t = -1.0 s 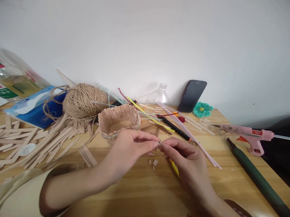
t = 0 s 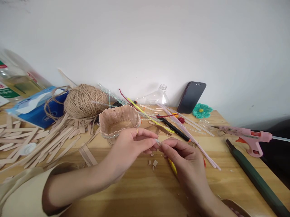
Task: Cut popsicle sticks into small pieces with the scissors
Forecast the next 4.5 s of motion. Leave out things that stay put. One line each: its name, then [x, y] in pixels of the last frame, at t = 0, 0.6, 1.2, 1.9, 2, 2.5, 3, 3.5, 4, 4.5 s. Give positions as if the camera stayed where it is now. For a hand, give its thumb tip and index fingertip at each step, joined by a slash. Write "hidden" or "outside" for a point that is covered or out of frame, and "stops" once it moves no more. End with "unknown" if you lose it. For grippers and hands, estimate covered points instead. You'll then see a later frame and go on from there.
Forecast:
left hand: [159, 139]/[160, 139] [160, 143]/[159, 144] [162, 143]/[159, 147] [163, 142]/[161, 144] [163, 145]/[161, 145] [161, 144]/[159, 147] [160, 143]/[158, 146] [156, 135]/[157, 142] [159, 141]/[159, 140] [120, 159]/[129, 140]

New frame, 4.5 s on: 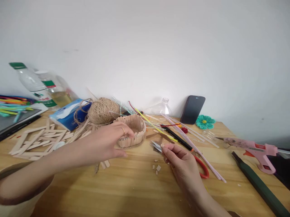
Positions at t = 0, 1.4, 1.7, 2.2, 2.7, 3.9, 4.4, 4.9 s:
scissors with red and yellow handles: [179, 157] [179, 157] [179, 157] [179, 157] [179, 157] outside outside outside
small rounded popsicle stick piece: [162, 146] hidden hidden outside outside outside hidden outside

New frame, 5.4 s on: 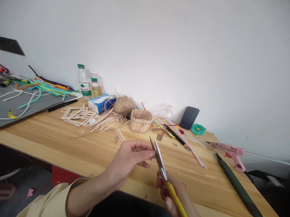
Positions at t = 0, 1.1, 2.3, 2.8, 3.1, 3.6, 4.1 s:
right hand: [162, 197]/[154, 185] [159, 195]/[153, 177] unknown

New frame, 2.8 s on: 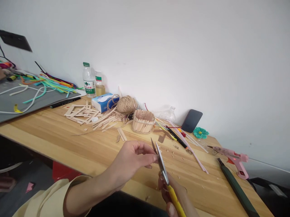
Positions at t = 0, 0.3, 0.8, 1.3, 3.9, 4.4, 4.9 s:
scissors with red and yellow handles: [168, 184] [168, 184] [168, 184] [169, 185] [182, 161] [180, 158] [180, 158]
small rounded popsicle stick piece: [158, 158] [159, 157] [159, 157] [159, 158] [145, 142] [152, 139] [152, 138]
small rounded popsicle stick piece: hidden hidden hidden hidden hidden [155, 159] [173, 138]
left hand: [159, 157]/[157, 157] [160, 157]/[158, 156] [160, 157]/[158, 157] [159, 158]/[157, 157] [148, 142]/[145, 143] [152, 139]/[153, 140] [153, 138]/[153, 139]

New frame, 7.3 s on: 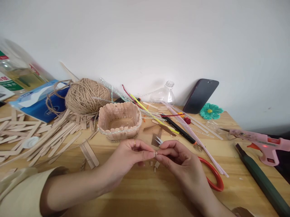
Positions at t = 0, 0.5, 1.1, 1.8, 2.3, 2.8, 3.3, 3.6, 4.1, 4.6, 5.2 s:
small rounded popsicle stick piece: [155, 154] [155, 154] [155, 157] [157, 167] [156, 163] [155, 160] [156, 159] [156, 160] [155, 162] [154, 162] [154, 164]
small rounded popsicle stick piece: [157, 153] [156, 154] [156, 157] [157, 167] [158, 163] [156, 160] [157, 158] [156, 160] [156, 161] [155, 161] [155, 164]
left hand: [158, 153]/[154, 155] [157, 153]/[154, 154] [156, 152]/[157, 151] [159, 169]/[159, 166] [158, 166]/[158, 164] [156, 161]/[156, 159] [158, 161]/[155, 159] [157, 161]/[156, 159] [155, 162]/[157, 161] [155, 161]/[154, 161] [158, 164]/[156, 163]
right hand: [155, 155]/[160, 150] [155, 155]/[160, 152] [155, 158]/[165, 151] [156, 167]/[168, 158] [158, 159]/[158, 168] [152, 162]/[157, 167] [153, 164]/[155, 166] [154, 162]/[156, 168] [153, 167]/[156, 172] [152, 167]/[153, 172] [152, 169]/[153, 174]

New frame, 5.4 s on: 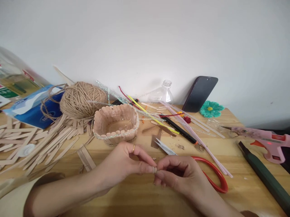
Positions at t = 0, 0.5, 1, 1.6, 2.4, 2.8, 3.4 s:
small rounded popsicle stick piece: [155, 170] [157, 176] [156, 175] hidden hidden hidden hidden
small rounded popsicle stick piece: [156, 169] [158, 175] [158, 174] hidden hidden hidden [161, 161]
left hand: [159, 170]/[156, 169] [160, 178]/[154, 171] [159, 177]/[153, 173] [145, 166]/[147, 164] [150, 159]/[151, 161] [157, 166]/[156, 167] [157, 166]/[154, 166]
right hand: [152, 174]/[154, 178] [152, 185]/[156, 185] [153, 183]/[156, 182] [162, 165]/[163, 177] [162, 161]/[160, 165] [155, 161]/[160, 155] [161, 158]/[164, 168]

